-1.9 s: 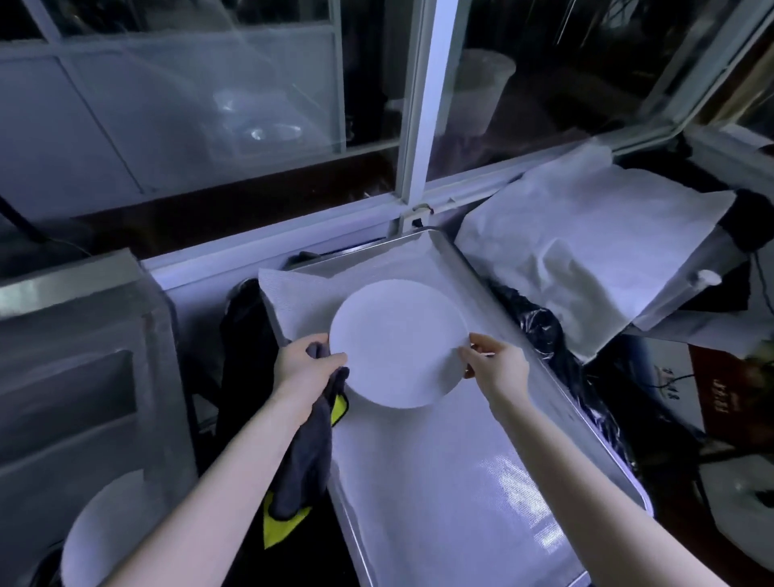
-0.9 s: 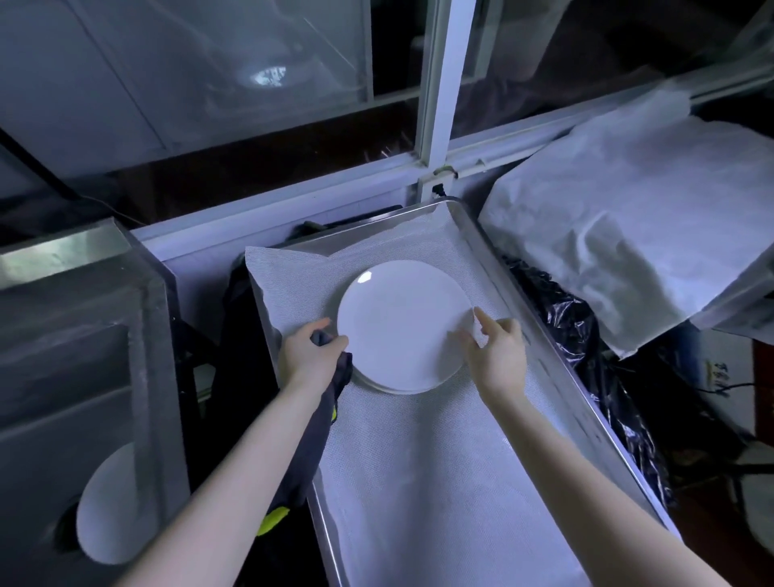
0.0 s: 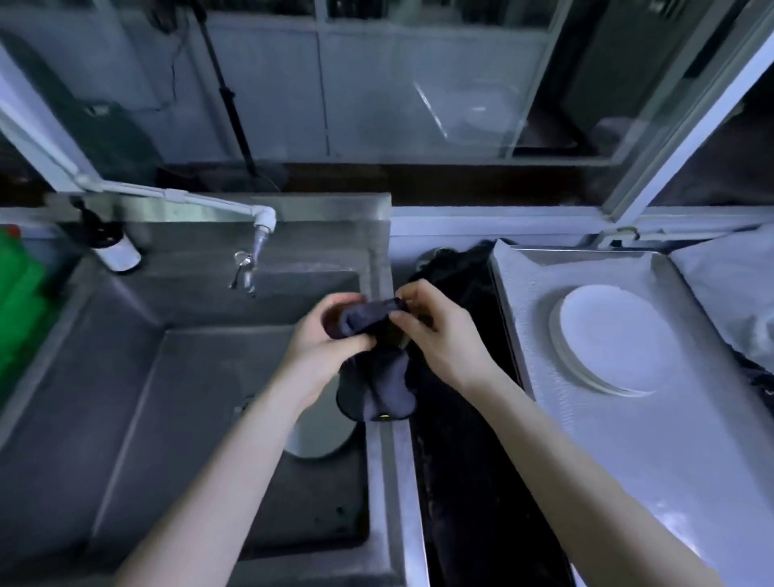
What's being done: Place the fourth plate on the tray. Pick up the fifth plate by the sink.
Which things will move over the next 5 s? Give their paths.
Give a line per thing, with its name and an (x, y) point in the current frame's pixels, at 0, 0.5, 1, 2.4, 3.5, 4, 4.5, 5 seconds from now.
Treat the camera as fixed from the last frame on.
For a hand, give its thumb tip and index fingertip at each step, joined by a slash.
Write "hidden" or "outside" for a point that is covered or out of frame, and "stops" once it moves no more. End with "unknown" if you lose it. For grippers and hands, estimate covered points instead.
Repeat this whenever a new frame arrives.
white round plate: (319, 424) (319, 424) (319, 424) (306, 405) (309, 415) (302, 417) stops
dark gray and yellow cloth: (374, 361) (293, 363) (217, 420) (232, 428) (263, 435) (257, 440) stops
left hand: (368, 344)/(366, 302) (268, 403)/(268, 354) (205, 368)/(213, 342) (223, 412)/(230, 397) (255, 422)/(260, 401) (248, 428)/(253, 402) stops
right hand: (394, 315)/(398, 307) (296, 266)/(299, 256) (230, 395)/(249, 351) (323, 413)/(342, 405) (333, 426)/(348, 422) (327, 428)/(341, 425) (323, 430)/(345, 424) (329, 434)/(344, 422)

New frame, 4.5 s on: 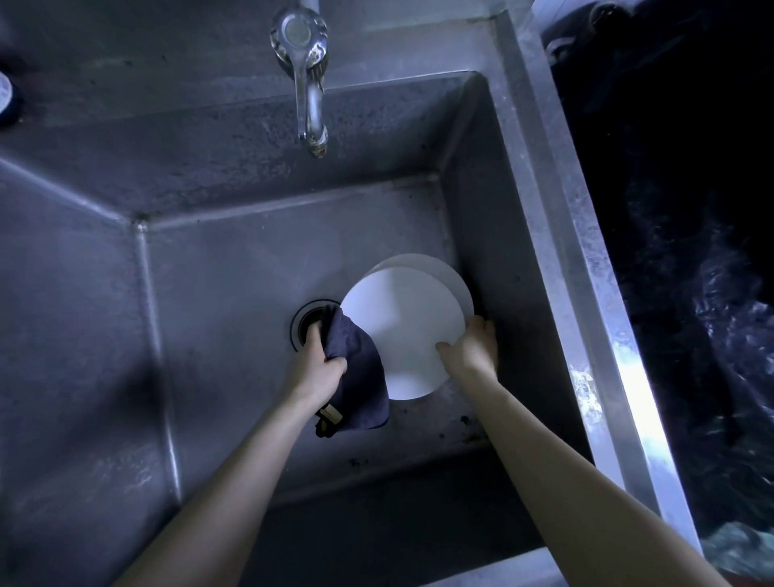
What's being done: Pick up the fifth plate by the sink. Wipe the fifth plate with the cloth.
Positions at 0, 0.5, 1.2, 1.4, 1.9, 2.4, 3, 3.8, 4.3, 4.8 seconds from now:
white round plate: (403, 333) (403, 330) (361, 334) (329, 429) hidden hidden hidden hidden hidden hidden
dark gray and yellow cloth: (353, 375) (351, 372) (203, 415) outside (142, 534) hidden hidden hidden hidden hidden
left hand: (335, 365)/(327, 325) (336, 361)/(326, 320) (180, 401)/(153, 320) unknown
right hand: (444, 343)/(466, 328) (454, 347)/(467, 327) (471, 267)/(443, 266) (507, 211)/(452, 241) (625, 120)/(461, 197) unknown

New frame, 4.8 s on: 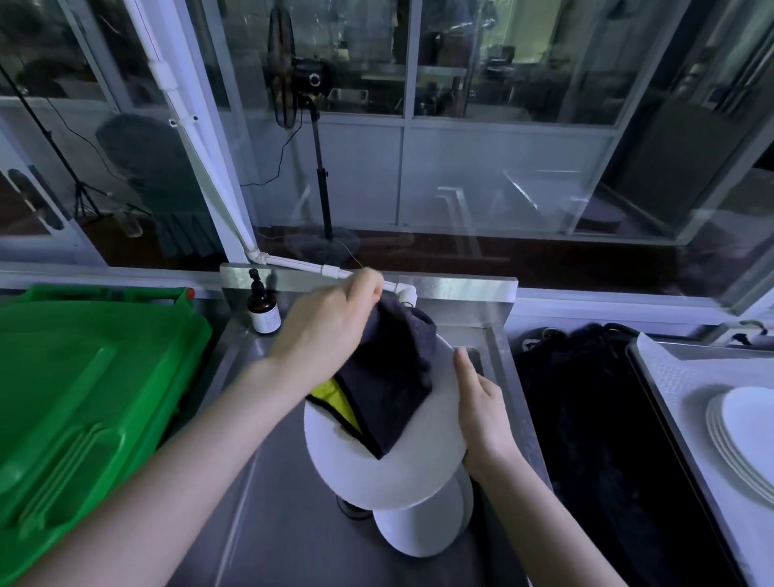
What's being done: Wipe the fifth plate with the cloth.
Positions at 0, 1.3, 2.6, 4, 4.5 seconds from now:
white round plate: (386, 419) (408, 434) (408, 393) (406, 398) (377, 350)
dark gray and yellow cloth: (374, 375) (344, 424) (347, 408) (338, 407) (353, 401)
left hand: (361, 302)/(365, 295) (400, 387)/(391, 356) (367, 354)/(353, 337) (379, 350)/(369, 325) (325, 338)/(318, 339)
right hand: (457, 340)/(440, 394) (411, 356)/(428, 384) (415, 323)/(445, 354) (387, 320)/(428, 343) (443, 315)/(432, 318)

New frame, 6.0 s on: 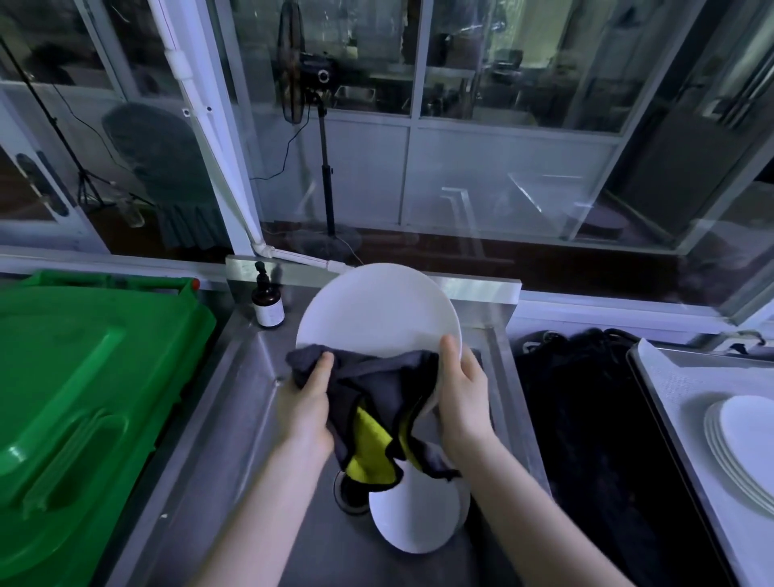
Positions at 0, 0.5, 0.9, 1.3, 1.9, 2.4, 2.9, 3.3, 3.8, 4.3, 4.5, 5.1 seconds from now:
white round plate: (379, 343) (388, 366) (412, 356) (397, 356) (402, 364) (424, 356) (429, 326) (438, 322) (384, 348) (409, 374) (418, 338) (410, 364)
dark gray and yellow cloth: (375, 409) (322, 413) (296, 353) (332, 338) (359, 342) (350, 343) (349, 351) (362, 371) (365, 392) (348, 423) (385, 450) (366, 404)
left hand: (328, 352)/(329, 359) (324, 331)/(329, 333) (230, 309)/(241, 315) (386, 326)/(375, 285) (416, 344)/(411, 299) (355, 344)/(355, 314) (359, 353)/(356, 323) (374, 378)/(362, 337) (441, 333)/(445, 294) (341, 339)/(352, 330) (375, 396)/(364, 358) (378, 315)/(370, 284)
right hand: (445, 335)/(424, 344) (424, 378)/(397, 370) (417, 357)/(433, 380) (416, 314)/(391, 336) (430, 311)/(394, 326) (498, 303)/(464, 315) (509, 272)/(468, 292) (521, 290)/(488, 302) (450, 326)/(417, 322) (476, 326)/(435, 346) (502, 296)/(460, 306) (458, 315)/(421, 329)

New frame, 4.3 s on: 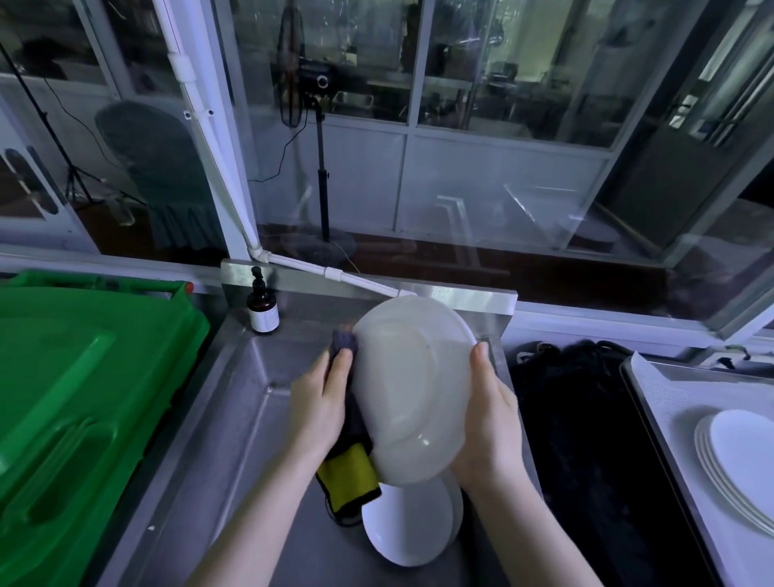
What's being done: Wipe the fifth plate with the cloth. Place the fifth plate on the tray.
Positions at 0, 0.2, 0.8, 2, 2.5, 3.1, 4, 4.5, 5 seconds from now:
white round plate: (411, 389) (421, 352) (412, 378) (408, 388) (395, 409) (377, 412) (591, 467) outside outside
dark gray and yellow cloth: (347, 436) (386, 466) (366, 417) (354, 396) (328, 464) (305, 479) (503, 507) (693, 534) (709, 514)
left hand: (341, 350)/(352, 341) (376, 410)/(365, 371) (380, 327)/(372, 296) (369, 360)/(365, 322) (369, 371)/(368, 335) (318, 391)/(316, 392) (539, 443)/(525, 432) (732, 490)/(701, 482) (746, 469)/(726, 458)
right hand: (479, 341)/(438, 361) (507, 312)/(463, 320) (463, 330)/(424, 343) (465, 342)/(422, 367) (424, 360)/(388, 396) (370, 459)/(334, 432) (688, 522)/(683, 510) outside outside

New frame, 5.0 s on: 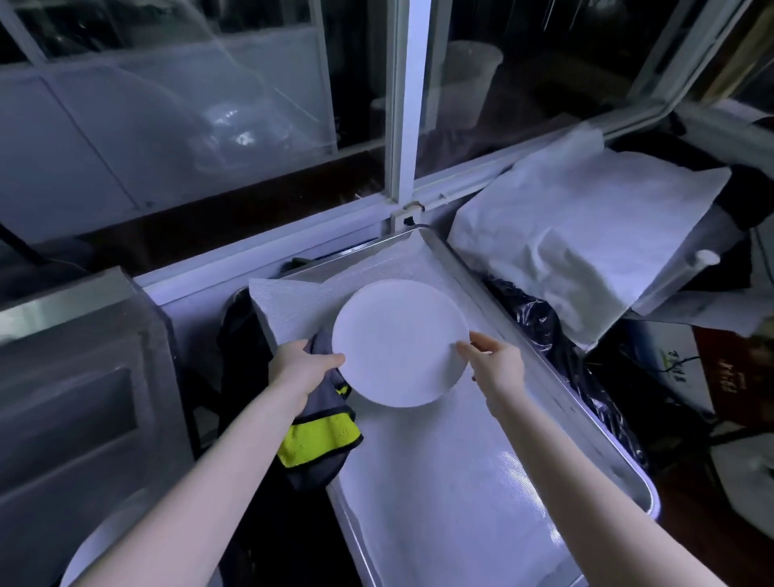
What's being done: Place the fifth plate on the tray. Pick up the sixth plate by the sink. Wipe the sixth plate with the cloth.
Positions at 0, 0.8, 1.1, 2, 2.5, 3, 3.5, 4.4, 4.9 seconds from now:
white round plate: (402, 343) (399, 336) (388, 324) stops
white round plate: (103, 545) (103, 545) (103, 545) (103, 545) (120, 570) (123, 572) outside outside outside
dark gray and yellow cloth: (317, 424) (318, 412) (300, 412) outside outside outside outside outside outside
left hand: (344, 356)/(329, 354) (347, 341)/(329, 344) (315, 347)/(300, 355) outside outside outside outside outside outside
right hand: (459, 349)/(457, 353) (449, 331)/(447, 332) (435, 324)/(439, 311) (66, 585)/(89, 552) (151, 551)/(175, 523) (156, 551)/(179, 525) (41, 530)/(26, 536) outside outside

